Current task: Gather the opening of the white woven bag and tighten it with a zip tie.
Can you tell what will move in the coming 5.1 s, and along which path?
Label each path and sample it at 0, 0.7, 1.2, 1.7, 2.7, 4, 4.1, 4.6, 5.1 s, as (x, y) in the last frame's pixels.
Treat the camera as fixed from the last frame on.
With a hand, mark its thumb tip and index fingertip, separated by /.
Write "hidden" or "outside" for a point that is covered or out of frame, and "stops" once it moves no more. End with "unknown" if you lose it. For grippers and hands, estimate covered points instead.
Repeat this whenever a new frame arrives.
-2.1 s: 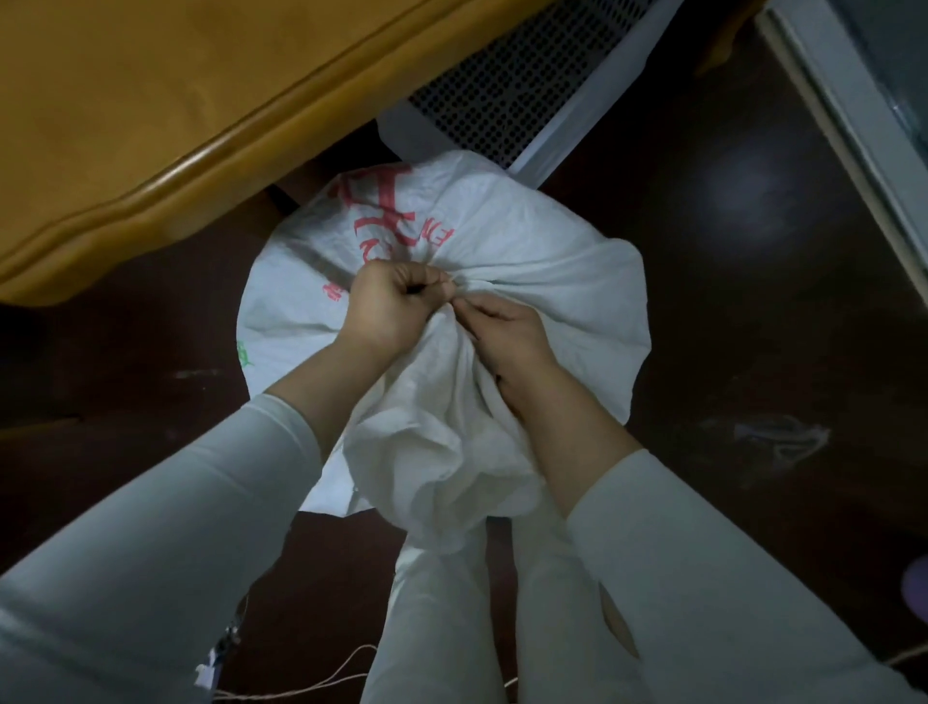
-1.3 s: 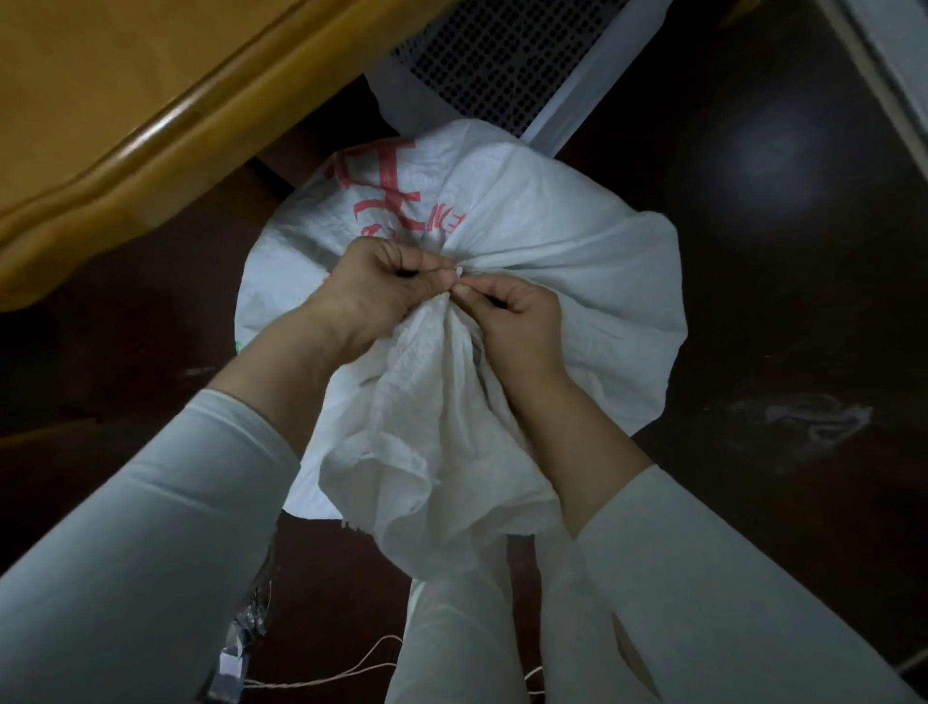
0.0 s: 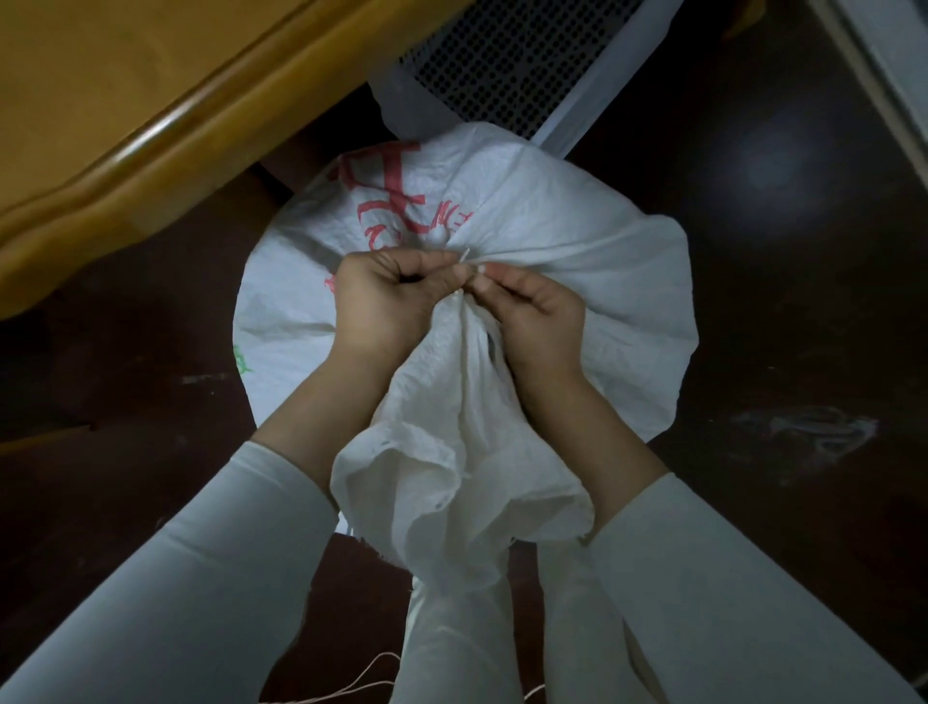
white zip tie: (468, 263) (484, 272) (482, 275) (477, 279) (488, 282) (483, 287) (482, 286) (484, 270) (467, 274)
left hand: (468, 267)/(456, 254) (475, 275)/(478, 267) (470, 274)/(478, 274) (469, 277)/(477, 276) (476, 274)/(482, 265) (479, 273)/(481, 283) (480, 272)/(485, 274) (472, 269)/(469, 258) (463, 253)/(471, 259)
right hand: (472, 287)/(475, 273) (477, 289)/(477, 275) (478, 291)/(479, 277) (480, 293)/(476, 282) (489, 296)/(488, 279) (476, 305)/(476, 291) (477, 302)/(476, 291) (469, 288)/(469, 283) (465, 289)/(464, 276)

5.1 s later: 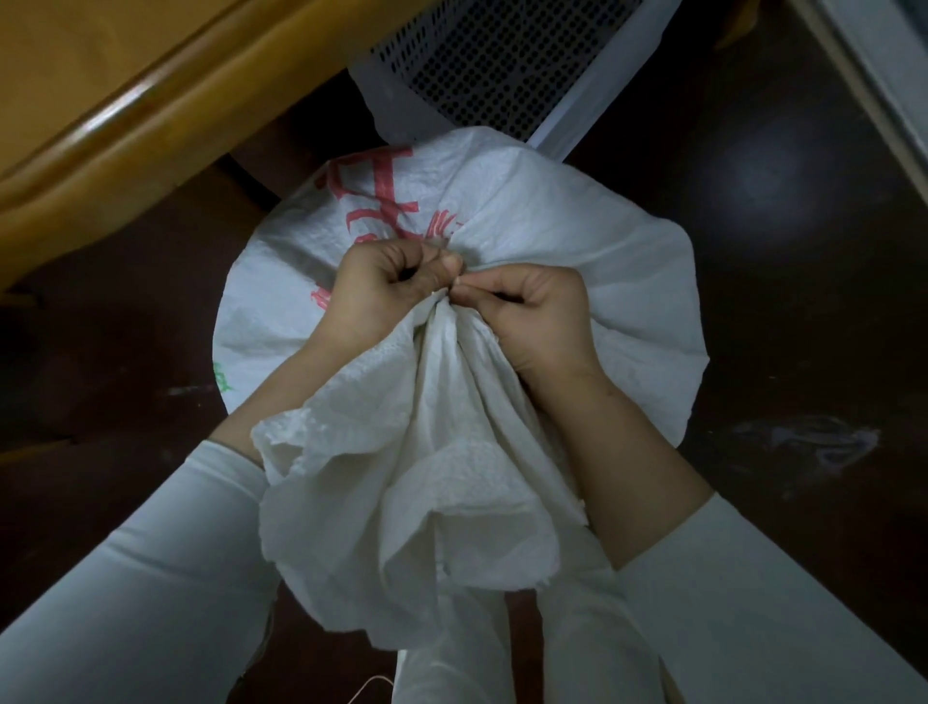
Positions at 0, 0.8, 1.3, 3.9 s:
white woven bag with red print: (457, 351) (456, 352) (458, 349) (452, 330)
white zip tie: (454, 280) (465, 268) (470, 268) hidden
left hand: (450, 258)/(459, 265) (447, 277)/(446, 253) (444, 274)/(446, 253) (458, 255)/(437, 232)
right hand: (452, 297)/(450, 282) (453, 290)/(461, 272) (462, 284)/(473, 256) (460, 251)/(460, 236)

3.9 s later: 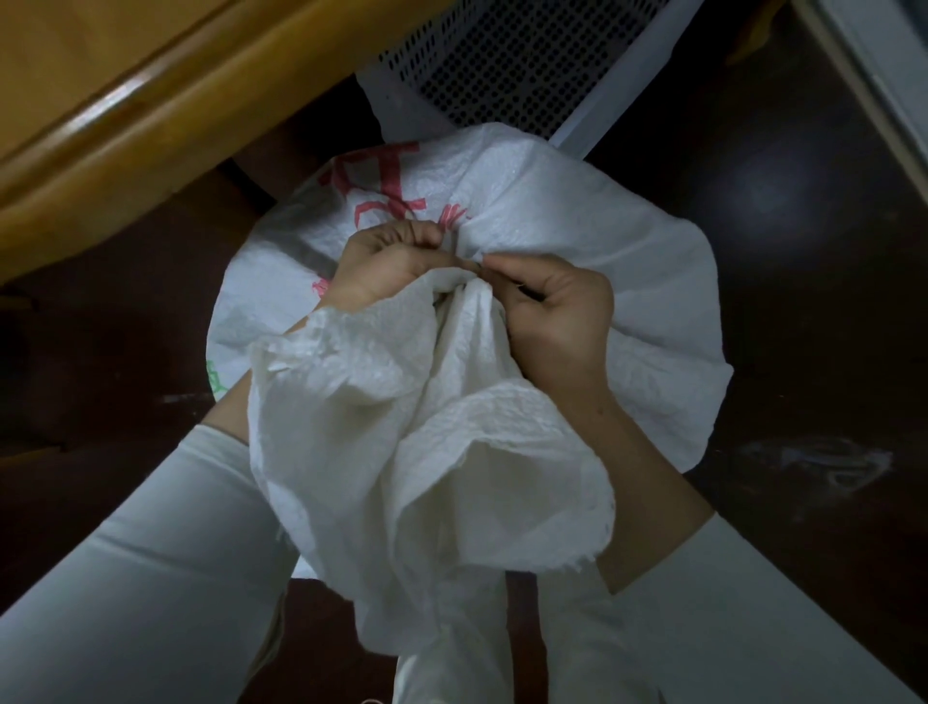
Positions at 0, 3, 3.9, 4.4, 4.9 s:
white woven bag with red print: (464, 351) (470, 355) (486, 427) (475, 472) (471, 499)
white zip tie: hidden hidden (497, 334) (509, 398) (496, 457)
left hand: (473, 271)/(452, 247) (497, 275)/(501, 273) (514, 345)/(510, 343) (545, 415)/(521, 384) (530, 471)/(537, 442)
right hand: (475, 267)/(475, 251) (502, 273)/(512, 284) (496, 297)/(498, 319) (498, 342)/(501, 382) (500, 427)/(504, 449)

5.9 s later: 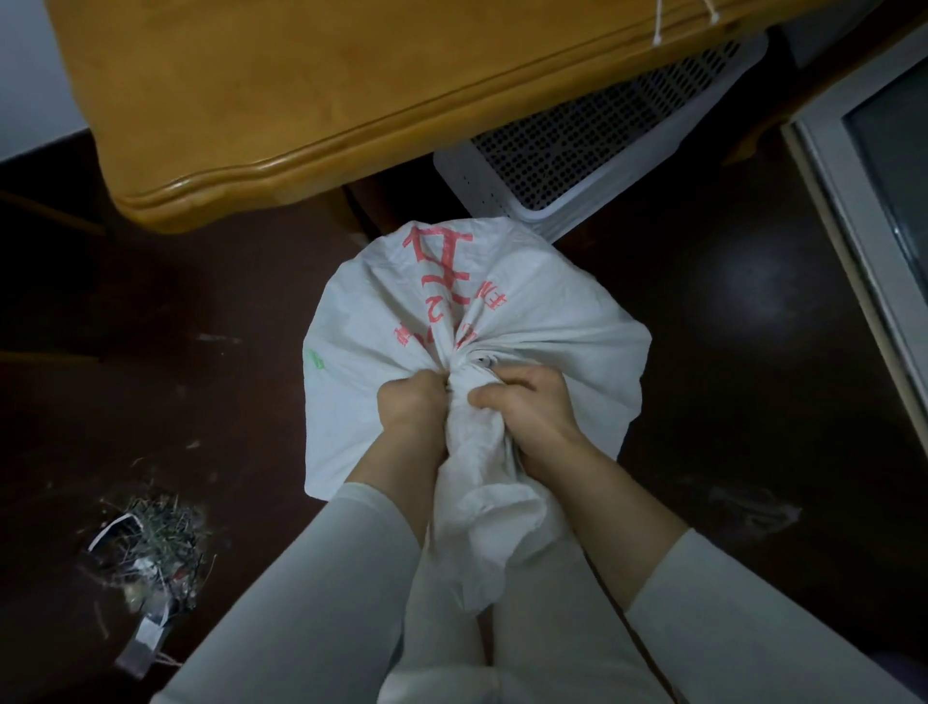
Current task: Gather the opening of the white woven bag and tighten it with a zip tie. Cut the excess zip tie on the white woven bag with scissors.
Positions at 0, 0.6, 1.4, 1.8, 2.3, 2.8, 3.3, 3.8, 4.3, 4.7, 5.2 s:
white woven bag with red print: (471, 395) (473, 370) (479, 346) (464, 354) (451, 358) (502, 348) (502, 348) (502, 348) (502, 348) (502, 348) (471, 353)
black-handled scissors: hidden hidden outside outside outside outside outside outside outside outside (558, 198)
left hand: (437, 382)/(439, 388) (461, 328)/(461, 335) (453, 274)/(449, 291) (482, 264)/(482, 274) (504, 253)/(462, 206) (647, 66)/(637, 51) outside outside outside outside (484, 262)/(479, 266)
right hand: (471, 404)/(461, 392) (481, 368)/(474, 347) (478, 277)/(498, 277) (477, 334)/(488, 289) (516, 276)/(513, 238) (720, 36)/(698, 43) outside outside outside outside (539, 238)/(606, 240)

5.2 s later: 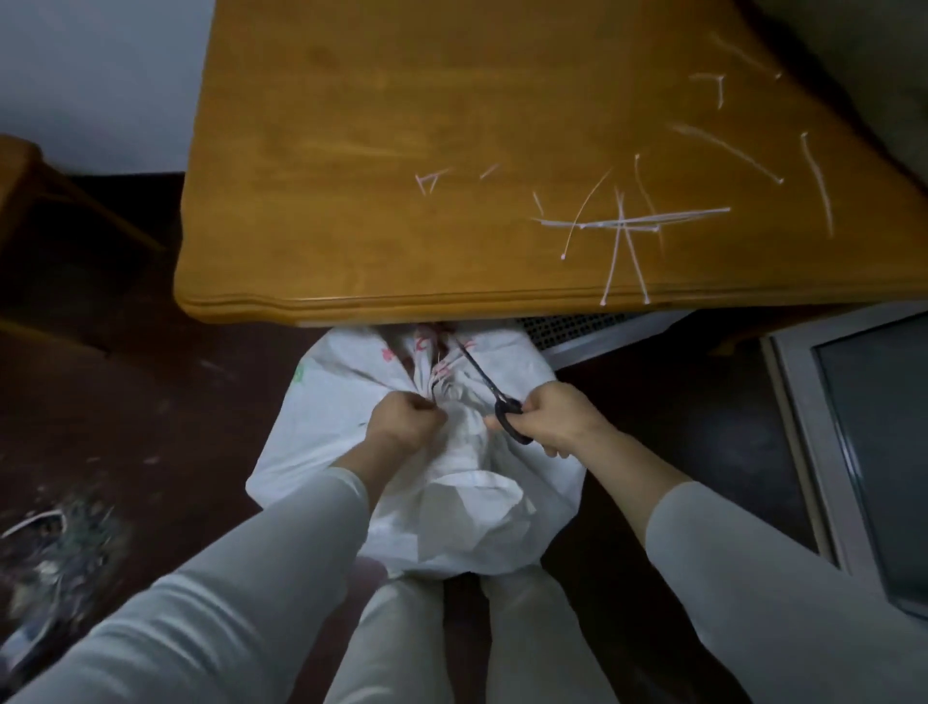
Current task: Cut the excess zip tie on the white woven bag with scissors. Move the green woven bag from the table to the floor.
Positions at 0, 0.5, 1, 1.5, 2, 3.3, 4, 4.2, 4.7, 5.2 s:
white woven bag with red print: (435, 457) (437, 467) (436, 464) (458, 453) (458, 453) (458, 453) hidden hidden hidden hidden
black-handled scissors: (499, 396) (503, 403) (474, 380) (491, 377) (506, 280) (572, 219) hidden hidden hidden hidden
green woven bag: (863, 65) (863, 65) (863, 65) (863, 65) (863, 65) (863, 65) (863, 65) (863, 65) outside outside
short white zip tie tail: hidden hidden (440, 362) (444, 361) (401, 175) (401, 175) hidden hidden hidden hidden
left hand: (440, 415)/(437, 414) (435, 344)/(434, 368) (440, 346)/(433, 347) (451, 318)/(454, 341) (382, 234)/(390, 249) (745, 197)/(757, 221) unknown
right hand: (479, 419)/(531, 436) (507, 417)/(537, 421) (479, 390)/(504, 383) (492, 405)/(527, 396) (516, 320)/(534, 327) (900, 258)/(848, 248) outside unknown

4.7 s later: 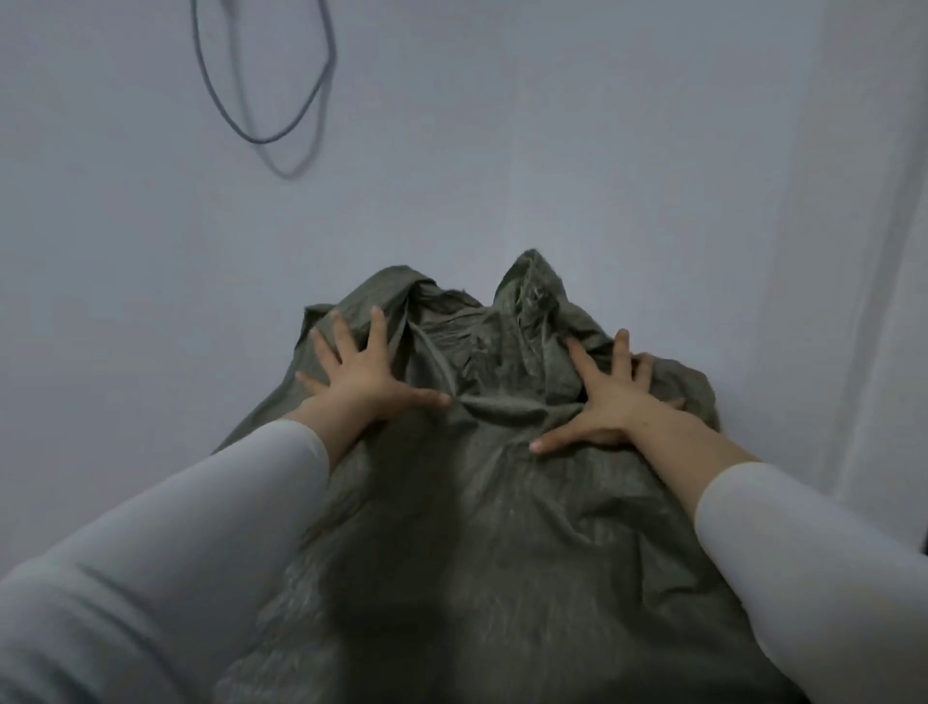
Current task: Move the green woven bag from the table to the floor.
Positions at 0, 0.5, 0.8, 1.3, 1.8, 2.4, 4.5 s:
green woven bag: (486, 508) (472, 495) (471, 497) (446, 507) (439, 449) (511, 457) hidden
left hand: (453, 402)/(376, 302) (444, 369)/(363, 294) (413, 352)/(396, 337) (393, 349)/(394, 346) (345, 273)/(367, 273) (152, 23)/outside unknown
right hand: (530, 451)/(568, 333) (511, 404)/(519, 390) (525, 394)/(534, 367) (529, 400)/(536, 391) (571, 311)/(575, 313) outside unknown

